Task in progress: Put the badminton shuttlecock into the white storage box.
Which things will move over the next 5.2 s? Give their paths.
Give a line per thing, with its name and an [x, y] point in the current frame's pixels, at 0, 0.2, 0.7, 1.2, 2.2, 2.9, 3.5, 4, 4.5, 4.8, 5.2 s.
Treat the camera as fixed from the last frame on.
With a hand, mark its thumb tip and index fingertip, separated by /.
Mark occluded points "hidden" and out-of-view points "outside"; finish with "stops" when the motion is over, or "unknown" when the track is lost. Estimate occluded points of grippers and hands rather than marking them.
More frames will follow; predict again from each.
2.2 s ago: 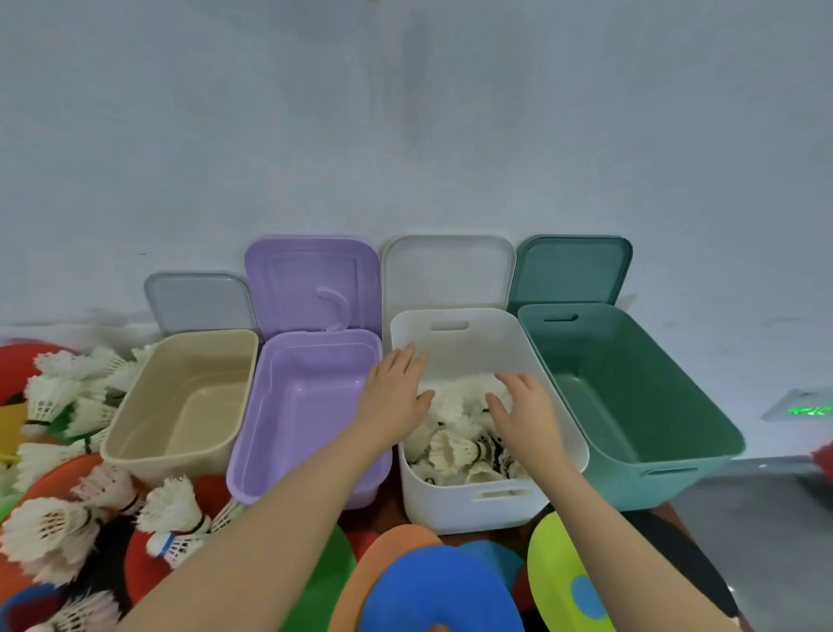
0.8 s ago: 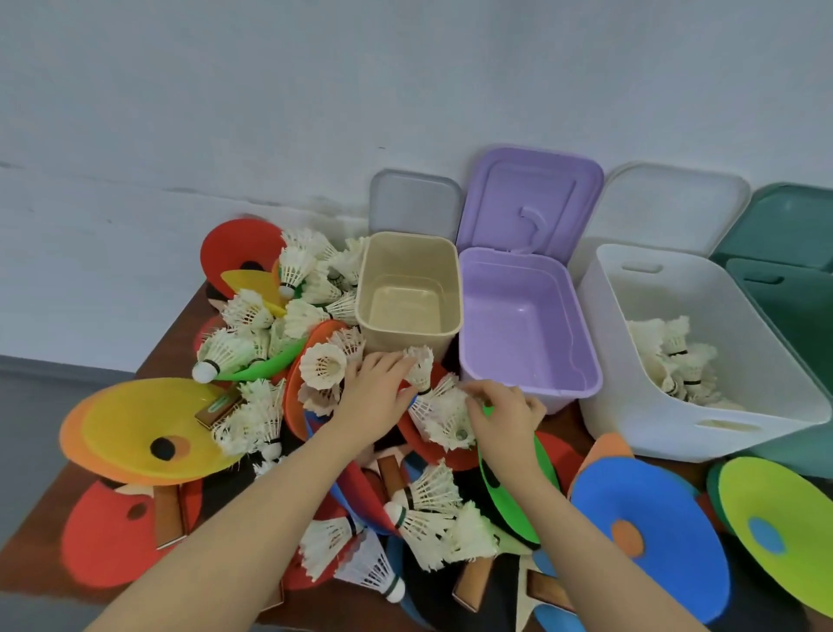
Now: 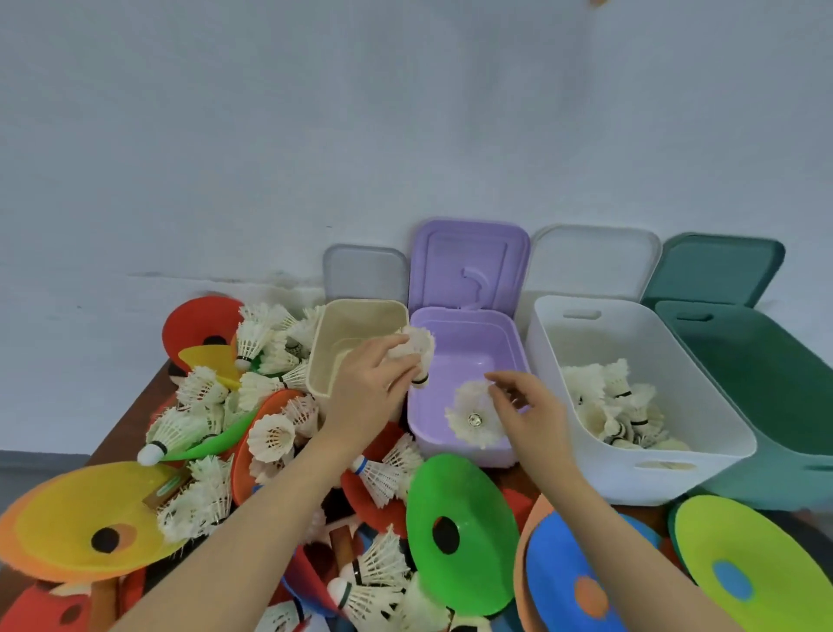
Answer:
white feather shuttlecock: [414, 352] [486, 327] [585, 310] [576, 348] hidden hidden hidden hidden hidden hidden hidden
white feather shuttlecock: [474, 414] [540, 375] [633, 327] hidden hidden hidden hidden hidden hidden hidden hidden
white feather shuttlecock: [271, 438] [271, 438] [271, 438] [271, 438] [286, 428] [311, 400] [535, 336] [579, 347] hidden hidden hidden
white shuttlecock with blue band: [377, 480] [377, 480] hidden hidden [361, 460] [394, 427] [611, 355] [617, 344] hidden hidden hidden
left hand: [415, 363]/[414, 359] [484, 333]/[484, 330] [590, 310]/[585, 312] [560, 326]/[549, 312] [302, 445]/[287, 395] [318, 415]/[306, 380] [547, 353]/[539, 313] [577, 338]/[577, 296] [496, 335]/[494, 304] [379, 378]/[379, 361] [259, 418]/[261, 388]
right hand: [495, 391]/[487, 379] [558, 357]/[551, 343] [655, 308]/[646, 302] [605, 336]/[601, 326] [351, 463]/[361, 439] [379, 424]/[379, 409] [597, 349]/[599, 335] [620, 343]/[618, 321] [543, 359]/[537, 343] [432, 387]/[427, 374] [303, 434]/[300, 404]

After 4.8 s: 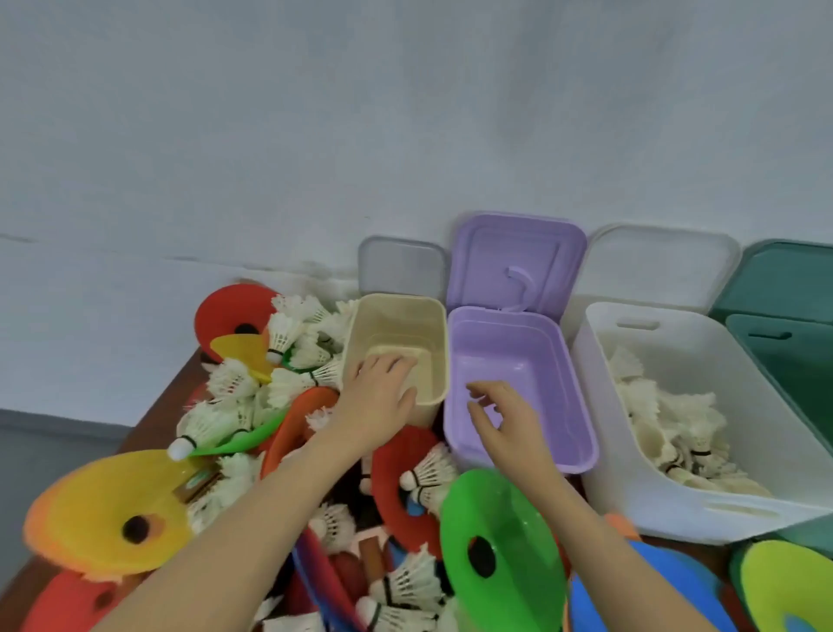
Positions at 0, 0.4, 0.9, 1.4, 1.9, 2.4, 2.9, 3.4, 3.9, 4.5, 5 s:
white feather shuttlecock: [289, 386] [289, 386] [296, 385] [306, 376] [416, 322] [631, 362] [611, 366] [611, 366] hidden hidden hidden
white feather shuttlecock: [320, 421] [320, 421] [339, 441] [346, 426] [466, 350] [682, 379] [654, 364] stops
left hand: [414, 391]/[413, 369] [285, 423]/[288, 390] [284, 391]/[283, 360] [298, 376]/[289, 360] [398, 330]/[393, 309] [652, 368]/[637, 344] [647, 368]/[643, 333] [556, 388]/[540, 361] [380, 562]/[384, 524] outside/[390, 631] outside/[400, 626]
right hand: [471, 404]/[465, 389] [330, 443]/[328, 409] [340, 445]/[336, 445] [352, 415]/[344, 413] [478, 357]/[471, 354] [725, 386]/[720, 383] [713, 391]/[710, 375] [635, 411]/[624, 400] [427, 575]/[424, 540] outside outside

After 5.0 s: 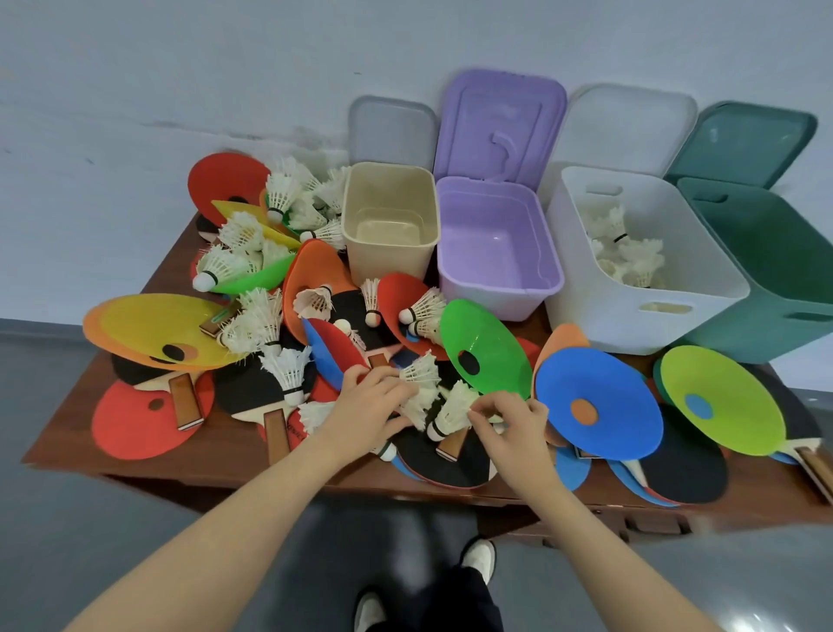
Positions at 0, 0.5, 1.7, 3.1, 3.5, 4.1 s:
white feather shuttlecock: [419, 374] [466, 310] [640, 255] hidden hidden hidden
white feather shuttlecock: [453, 410] [519, 341] [721, 271] hidden hidden hidden
white shuttlecock: [368, 438] [368, 438] hidden [369, 433] [385, 364] [604, 246]
white feather shuttlecock: [416, 408] [416, 408] hidden [422, 387] [439, 365] [674, 234]
left hand: [410, 423]/[414, 392] [477, 324]/[466, 286] [576, 256]/[575, 225] [355, 433]/[366, 413] [379, 369]/[387, 351] [605, 235]/[611, 223]
right hand: [470, 413]/[472, 416] [541, 347]/[544, 347] [639, 277]/[626, 278] [424, 408]/[418, 402] [455, 379]/[450, 374] [692, 248]/[686, 241]

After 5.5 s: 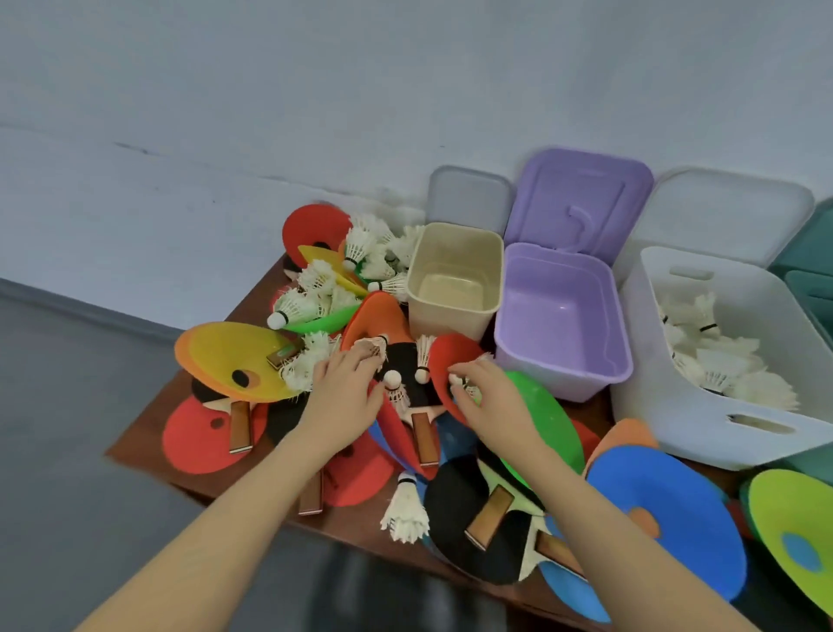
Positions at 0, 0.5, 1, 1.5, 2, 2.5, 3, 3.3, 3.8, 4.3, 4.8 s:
white feather shuttlecock: hidden [334, 416] [349, 344] [604, 289] [727, 287] [684, 302] hidden hidden hidden hidden hidden
white feather shuttlecock: [396, 390] [394, 388] [423, 361] [646, 317] [763, 305] [710, 330] hidden hidden hidden hidden hidden
white feather shuttlecock: [293, 309] [293, 309] [293, 309] [293, 309] [293, 309] [293, 309] [293, 309] [293, 309] [297, 309] [304, 304] [456, 277]
white feather shuttlecock: [371, 348] [371, 348] [371, 348] [371, 348] [371, 348] [371, 348] [371, 348] [371, 348] [369, 354] [400, 351] [517, 327]
left hand: [384, 382]/[382, 361] [334, 406]/[335, 383] [351, 356]/[350, 357] [599, 303]/[592, 304] [713, 297]/[712, 298] [631, 303]/[631, 283] [434, 293]/[441, 289] [330, 315]/[339, 307] [302, 311]/[304, 285] [306, 303]/[305, 283] [452, 281]/[455, 264]
right hand: [453, 386]/[448, 371] [393, 374]/[388, 366] [443, 352]/[442, 338] [672, 319]/[675, 299] [783, 325]/[784, 307] [707, 327]/[706, 308] [498, 314]/[496, 299] [393, 340]/[395, 324] [371, 339]/[371, 339] [407, 333]/[401, 328] [532, 311]/[527, 306]

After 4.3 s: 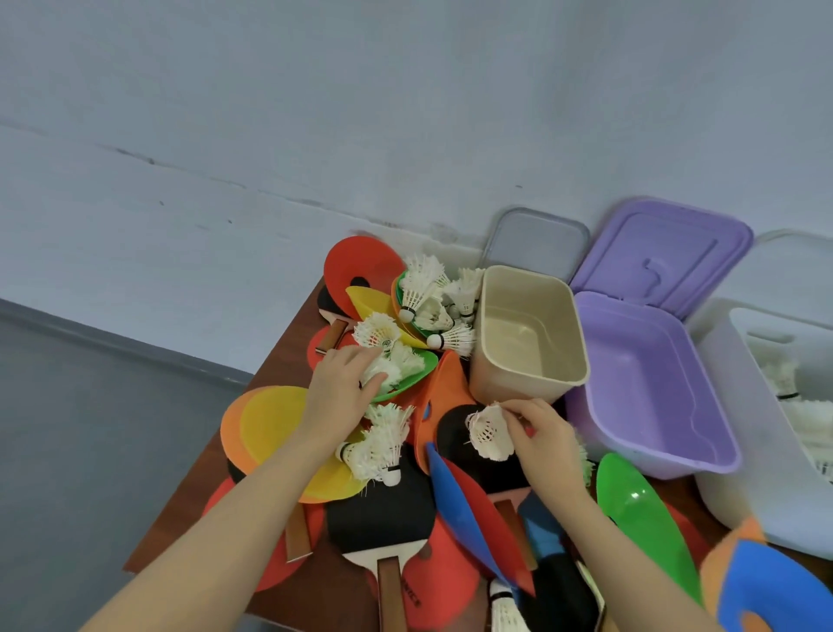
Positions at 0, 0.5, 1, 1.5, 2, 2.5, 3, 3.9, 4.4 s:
white feather shuttlecock: [375, 371] [580, 360] outside hidden hidden hidden hidden hidden hidden
white feather shuttlecock: [491, 431] [643, 418] outside hidden hidden hidden hidden hidden hidden
white feather shuttlecock: hidden [354, 374] [354, 374] [354, 374] [354, 374] [354, 374] [360, 370] [472, 333] [750, 355]
white feather shuttlecock: [377, 332] [377, 332] [377, 332] [377, 332] [377, 332] [377, 332] [378, 332] [517, 317] [792, 345]
left hand: [382, 373]/[378, 347] [583, 369]/[579, 344] outside outside/[821, 434] [736, 402]/[709, 373] [483, 363]/[476, 347] [354, 354]/[351, 335] [469, 309]/[469, 302] [748, 332]/[736, 328]
right hand: [505, 415]/[497, 408] [670, 405]/[664, 399] outside outside [824, 426]/[790, 409] [562, 379]/[554, 367] [393, 344]/[389, 321] [531, 338]/[535, 319] [802, 364]/[808, 346]

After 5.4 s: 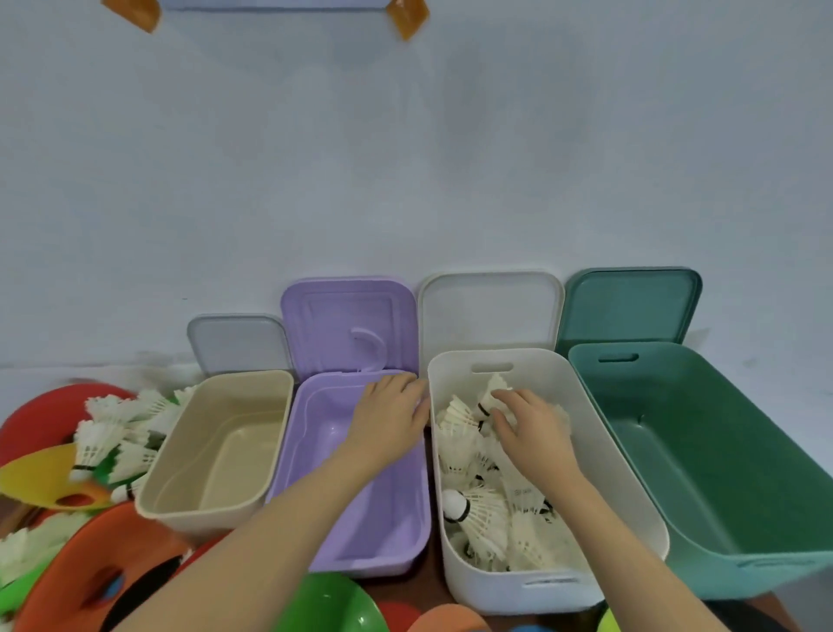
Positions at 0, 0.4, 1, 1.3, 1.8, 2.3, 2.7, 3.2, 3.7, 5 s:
white feather shuttlecock: [495, 397] [462, 407] hidden hidden hidden hidden hidden hidden hidden hidden
white feather shuttlecock: [94, 447] [94, 447] [94, 447] [89, 442] [78, 438] [145, 426] [346, 432] [475, 448] hidden hidden
white feather shuttlecock: [111, 410] [111, 410] [111, 410] [103, 411] [108, 413] [190, 403] [410, 420] [520, 457] hidden hidden
left hand: [427, 401]/[424, 392] [260, 408]/[276, 397] [65, 433]/[75, 411] [96, 448]/[75, 408] [80, 448]/[77, 401] [144, 447]/[149, 389] [344, 448]/[341, 389] [475, 454]/[472, 408] [400, 440]/[401, 402] [99, 430]/[114, 410]
right hand: [494, 406]/[493, 389] [347, 413]/[346, 398] [124, 418]/[128, 406] [96, 419]/[99, 388] [110, 411]/[101, 399] [197, 413]/[200, 395] [430, 418]/[423, 401] [532, 436]/[525, 418] [468, 441]/[467, 416] [150, 424]/[154, 410]

